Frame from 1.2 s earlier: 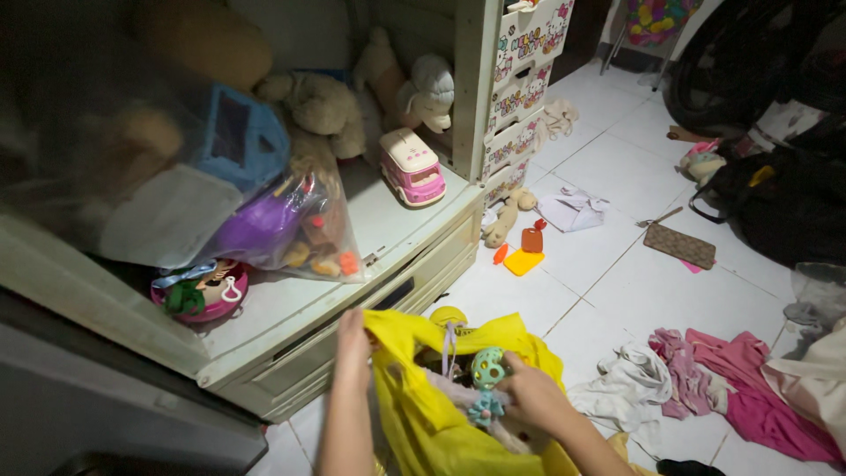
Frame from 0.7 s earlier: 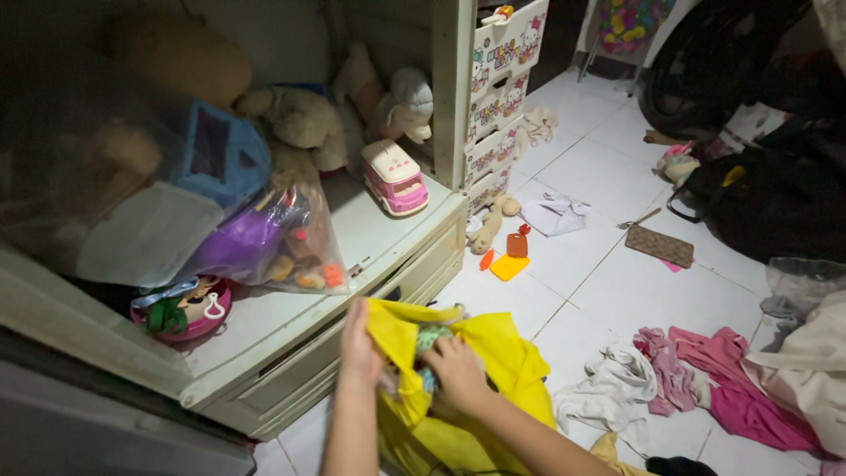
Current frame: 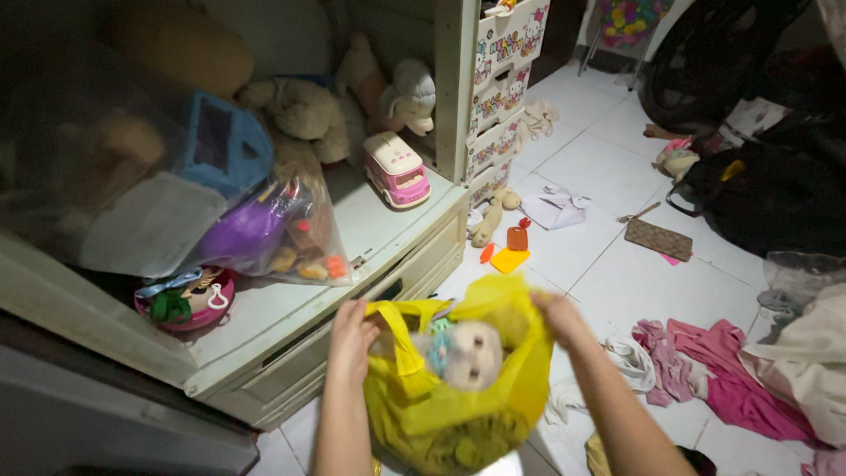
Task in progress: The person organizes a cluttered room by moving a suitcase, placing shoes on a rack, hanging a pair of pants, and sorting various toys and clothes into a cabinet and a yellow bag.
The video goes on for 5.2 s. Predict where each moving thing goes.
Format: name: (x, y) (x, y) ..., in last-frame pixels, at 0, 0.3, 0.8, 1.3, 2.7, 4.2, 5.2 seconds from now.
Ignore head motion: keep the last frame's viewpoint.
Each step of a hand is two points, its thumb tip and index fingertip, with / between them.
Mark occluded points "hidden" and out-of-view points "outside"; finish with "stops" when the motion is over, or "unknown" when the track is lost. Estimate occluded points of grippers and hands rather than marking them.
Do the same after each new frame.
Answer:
yellow bag: (452, 386) (452, 318) (477, 303) (469, 305) (469, 305) (471, 301) (471, 309)
blue and red booklet: hidden (520, 376) (520, 376) (520, 376) (518, 376) (606, 282) (477, 301)
left hand: (360, 302)/(363, 303) (335, 285)/(339, 274) (403, 285)/(393, 270) (374, 361)/(379, 350) (458, 409)/(452, 404) (464, 332)/(447, 283) (441, 316)/(442, 283)
right hand: (534, 296)/(526, 302) (537, 203)/(525, 202) (538, 268)/(543, 245) (443, 382)/(425, 360) (516, 390)/(522, 395) (621, 312)/(626, 301) (555, 307)/(550, 296)

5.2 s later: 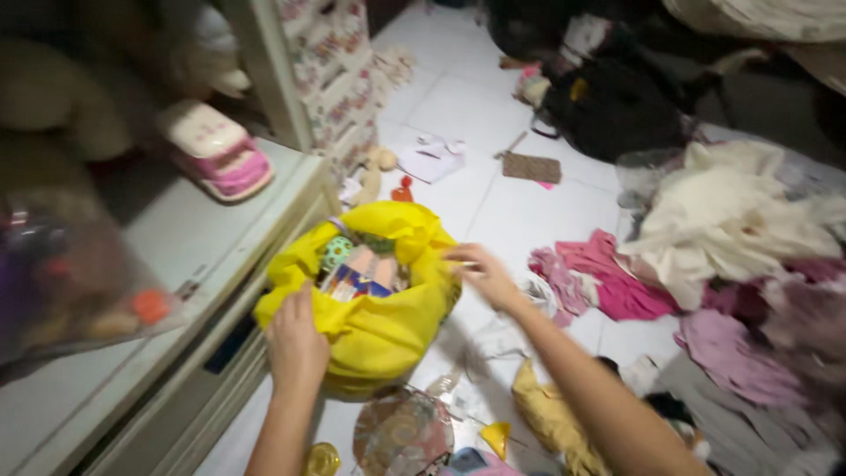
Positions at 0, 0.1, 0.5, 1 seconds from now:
mustard yellow garment: (555, 420) (555, 420) (589, 427) (635, 342)
left hand: (320, 323)/(312, 282) (355, 331)/(343, 275) (495, 398)/(511, 375) (484, 442)/(507, 429)
right hand: (457, 272)/(449, 261) (519, 279)/(517, 268) (563, 408)/(560, 397) (608, 345)/(624, 325)

